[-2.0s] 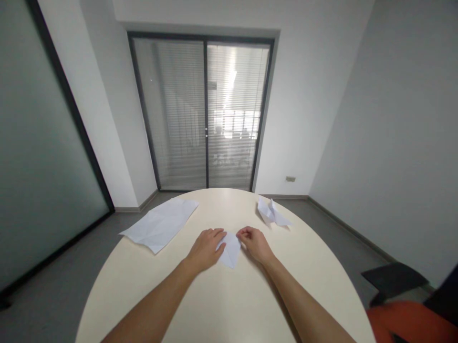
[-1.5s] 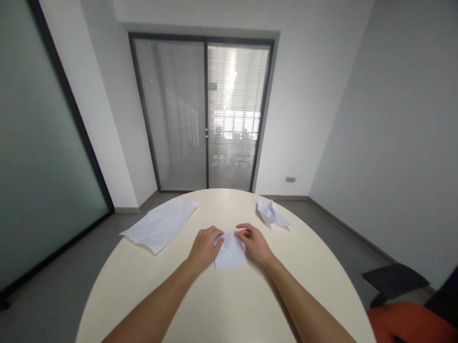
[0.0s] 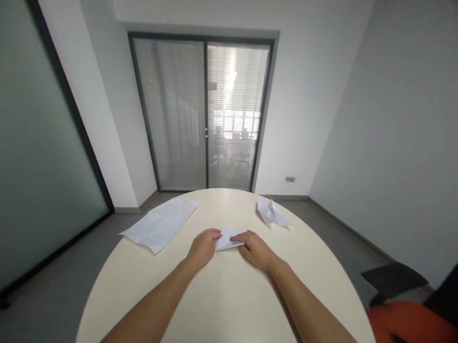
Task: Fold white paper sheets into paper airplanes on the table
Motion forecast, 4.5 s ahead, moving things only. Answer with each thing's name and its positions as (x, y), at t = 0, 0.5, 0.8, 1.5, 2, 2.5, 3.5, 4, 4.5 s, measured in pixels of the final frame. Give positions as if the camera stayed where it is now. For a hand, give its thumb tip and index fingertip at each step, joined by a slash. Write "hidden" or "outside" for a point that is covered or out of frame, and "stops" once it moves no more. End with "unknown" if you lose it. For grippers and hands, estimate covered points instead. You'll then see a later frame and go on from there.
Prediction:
left hand: (215, 239)/(224, 237) (228, 251)/(231, 242) (225, 253)/(230, 241) (223, 242)/(227, 243) (219, 237)/(222, 236) (219, 242)/(226, 230) (226, 253)/(230, 245) (227, 251)/(232, 240) (227, 250)/(231, 240)
right hand: (244, 247)/(230, 240) (231, 254)/(226, 240) (228, 266)/(225, 237) (235, 247)/(227, 236) (240, 239)/(235, 238) (241, 239)/(234, 230) (233, 254)/(225, 240) stops

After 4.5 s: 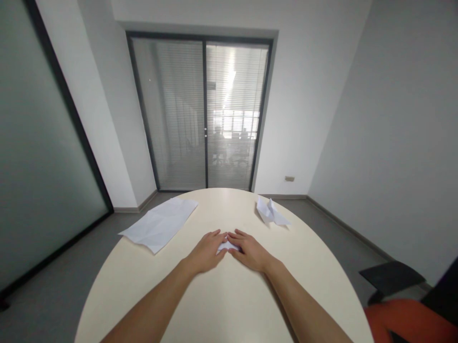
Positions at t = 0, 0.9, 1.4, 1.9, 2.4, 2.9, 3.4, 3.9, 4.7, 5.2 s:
left hand: (226, 250)/(230, 239) (224, 244)/(224, 244) (223, 243)/(223, 242) (222, 240)/(221, 240) (222, 240)/(223, 240) (222, 238)/(226, 234) (220, 238)/(229, 230) (220, 237)/(225, 233) (223, 245)/(224, 242) (227, 251)/(229, 240)
right hand: (230, 251)/(221, 241) (231, 244)/(226, 245) (233, 244)/(228, 245) (234, 244)/(231, 239) (235, 238)/(233, 229) (236, 238)/(236, 223) (239, 235)/(236, 219) (240, 236)/(232, 224) (232, 247)/(224, 237) (233, 249)/(225, 235)

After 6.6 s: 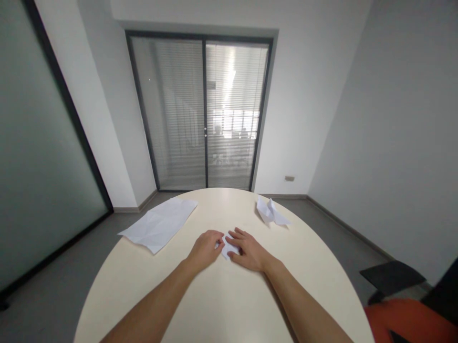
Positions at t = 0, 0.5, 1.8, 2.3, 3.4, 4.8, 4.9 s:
left hand: (222, 243)/(223, 245) (222, 244)/(223, 242) (224, 250)/(223, 245) (228, 259)/(228, 241) (224, 246)/(226, 239) (221, 231)/(223, 231) (219, 229)/(222, 230)
right hand: (230, 255)/(223, 240) (228, 254)/(222, 243) (230, 251)/(227, 251) (230, 247)/(224, 245) (231, 249)/(229, 238) (235, 234)/(233, 232) (236, 234)/(233, 232)

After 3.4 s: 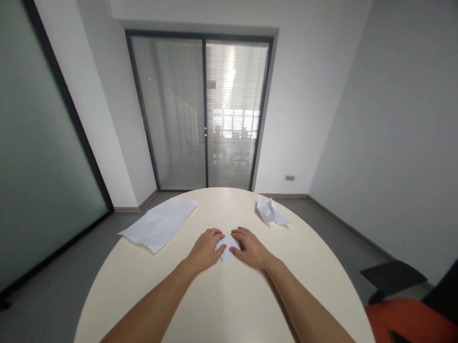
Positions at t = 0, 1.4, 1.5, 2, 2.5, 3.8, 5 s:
folded white paper: (228, 246) (225, 239) (225, 238) (223, 229) (224, 228) (227, 234) (227, 241)
left hand: (224, 245)/(227, 238) (221, 230)/(223, 231) (219, 229)/(222, 229) (207, 220)/(208, 219) (205, 220)/(205, 219) (221, 232)/(217, 220) (228, 249)/(226, 234)
right hand: (232, 249)/(229, 238) (235, 234)/(233, 232) (237, 234)/(234, 231) (242, 229)/(239, 224) (245, 234)/(239, 223) (234, 233)/(232, 232) (229, 249)/(225, 234)

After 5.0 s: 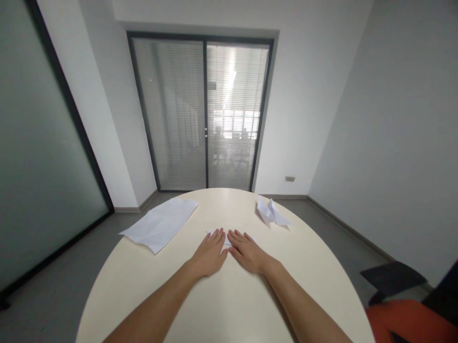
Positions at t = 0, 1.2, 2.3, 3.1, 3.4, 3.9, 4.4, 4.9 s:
folded white paper: (228, 241) (234, 245) (236, 253) (226, 239) stops
left hand: (228, 249)/(227, 235) (231, 261)/(240, 253) (232, 262)/(240, 255) (220, 242)/(226, 236) stops
right hand: (230, 249)/(226, 234) (238, 242)/(236, 231) (237, 241)/(230, 238) (231, 252)/(226, 248) (231, 256)/(225, 242) (235, 245)/(229, 244) (238, 241)/(231, 240) (236, 243)/(230, 241)

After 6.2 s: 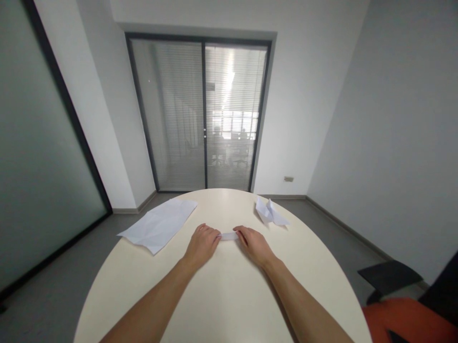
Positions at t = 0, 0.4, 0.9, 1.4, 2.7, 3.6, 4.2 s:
folded white paper: (227, 235) (227, 235) (243, 218) (251, 215) stops
flat white paper sheet: (160, 225) (160, 225) (160, 225) (160, 225) (163, 223) (213, 245) (235, 253)
left hand: (220, 236)/(221, 238) (217, 232)/(219, 230) (216, 238)/(215, 228) (215, 239)/(215, 229) (199, 232)/(191, 225) (226, 246)/(229, 250) (222, 249)/(221, 235)
right hand: (238, 233)/(234, 231) (240, 233)/(237, 233) (254, 226)/(255, 226) (261, 224)/(260, 221) (257, 225)/(257, 222) (235, 235)/(232, 232) (228, 246)/(228, 232)

